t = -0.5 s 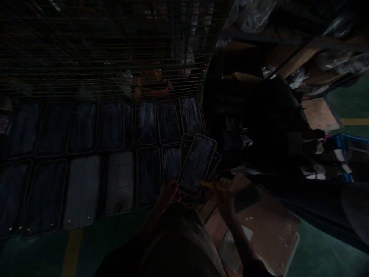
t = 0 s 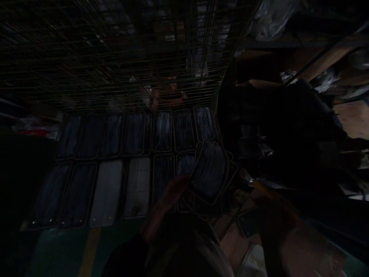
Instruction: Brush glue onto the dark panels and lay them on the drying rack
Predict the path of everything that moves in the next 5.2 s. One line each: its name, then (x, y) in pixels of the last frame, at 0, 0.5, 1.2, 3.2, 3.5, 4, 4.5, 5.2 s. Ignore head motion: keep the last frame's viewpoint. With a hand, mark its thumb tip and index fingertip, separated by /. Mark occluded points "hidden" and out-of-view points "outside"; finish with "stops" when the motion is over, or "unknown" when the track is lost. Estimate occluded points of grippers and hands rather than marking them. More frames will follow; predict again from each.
yellow-handled glue brush: hidden hidden (247, 195) hidden outside (284, 276) (281, 221) (225, 184)
dark rectangular panel: (209, 170) (160, 132) (156, 131) stops
left hand: (189, 182)/(192, 178) (152, 150)/(149, 147) (153, 159)/(151, 160) (201, 208)/(192, 205) (203, 209)/(194, 204) (198, 207)/(192, 204) (194, 204)/(189, 205) (193, 210)/(188, 213)

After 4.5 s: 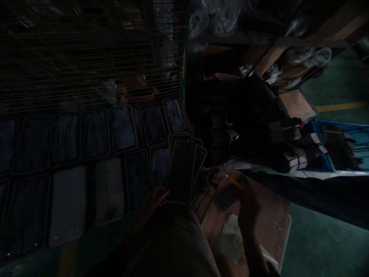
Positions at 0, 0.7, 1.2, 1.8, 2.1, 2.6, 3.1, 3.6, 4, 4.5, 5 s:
yellow-handled glue brush: (238, 185) (194, 166) (191, 190) (186, 177) (185, 156) (178, 211) (191, 157) (185, 209) (193, 166) (186, 153) (192, 156)
left hand: (169, 191)/(165, 193) (168, 197)/(165, 201) (167, 197)/(165, 200) (167, 196)/(165, 199) stops
right hand: (244, 190)/(240, 185) (193, 172)/(190, 168) (191, 193)/(185, 189) (184, 178)/(180, 176) (182, 157)/(180, 155) (181, 213)/(173, 208) (190, 160)/(187, 157) (188, 216)/(180, 213) (194, 172)/(189, 167) (188, 158)/(182, 156) (193, 162)/(190, 156)

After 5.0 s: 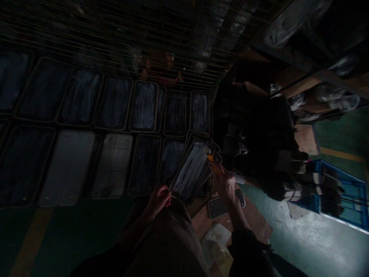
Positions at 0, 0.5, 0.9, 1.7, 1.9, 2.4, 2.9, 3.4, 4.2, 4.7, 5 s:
yellow-handled glue brush: (213, 162) (200, 194) (200, 186) (185, 204) (191, 198) (206, 189) (241, 184) (230, 170) (216, 151) (201, 194) (201, 201)
dark rectangular panel: (191, 169) (193, 170) (192, 170) (193, 168) (194, 168) (192, 172) (196, 147) (171, 109) stops
left hand: (174, 191)/(169, 192) (174, 191)/(169, 193) (174, 193)/(169, 194) (173, 192)/(170, 194) (173, 192)/(170, 193) (176, 193)/(175, 188) (175, 153)/(178, 147) (162, 126)/(157, 126) (180, 187)/(173, 189) (178, 184)/(174, 186) (178, 184)/(174, 186)
right hand: (213, 169)/(210, 161) (203, 202)/(195, 193) (203, 192)/(197, 186) (186, 211)/(178, 203) (194, 204)/(188, 197) (211, 194)/(205, 188) (249, 189)/(239, 193) unknown

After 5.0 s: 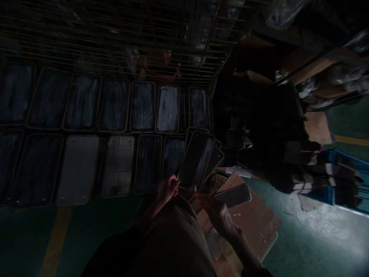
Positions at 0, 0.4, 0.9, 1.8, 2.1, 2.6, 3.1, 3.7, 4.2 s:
yellow-handled glue brush: (202, 197) (216, 150) (199, 180) (191, 192) (202, 181) (200, 171) (208, 145) (219, 143) (198, 192)
right hand: (205, 204)/(196, 199) (216, 152)/(212, 148) (200, 186)/(193, 179) (194, 198)/(185, 191) (205, 184)/(201, 181) (206, 170)/(203, 171) (214, 146)/(211, 148) (222, 143)/(219, 142) (202, 199)/(198, 194)

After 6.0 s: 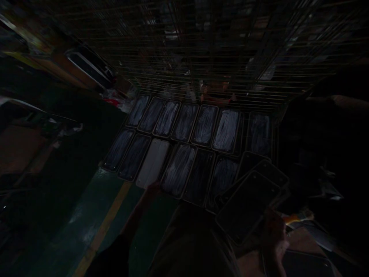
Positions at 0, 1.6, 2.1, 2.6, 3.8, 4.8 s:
yellow-handled glue brush: (291, 219) outside outside outside outside (250, 252)
right hand: (267, 216)/(269, 212) outside outside outside outside (252, 263)/(240, 246)

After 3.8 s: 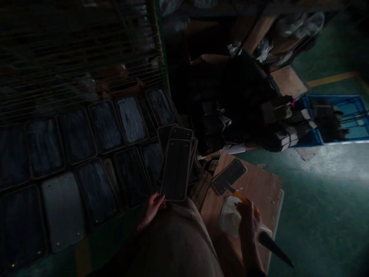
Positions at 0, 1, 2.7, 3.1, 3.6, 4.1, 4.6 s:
yellow-handled glue brush: (242, 199) (181, 202) (177, 200) (187, 156) (181, 191) (172, 184) (182, 150)
right hand: (251, 203)/(245, 199) (183, 207)/(175, 204) (178, 204)/(173, 201) (188, 161)/(185, 157) (182, 199)/(176, 193) (174, 186)/(170, 183) (183, 154)/(180, 151)

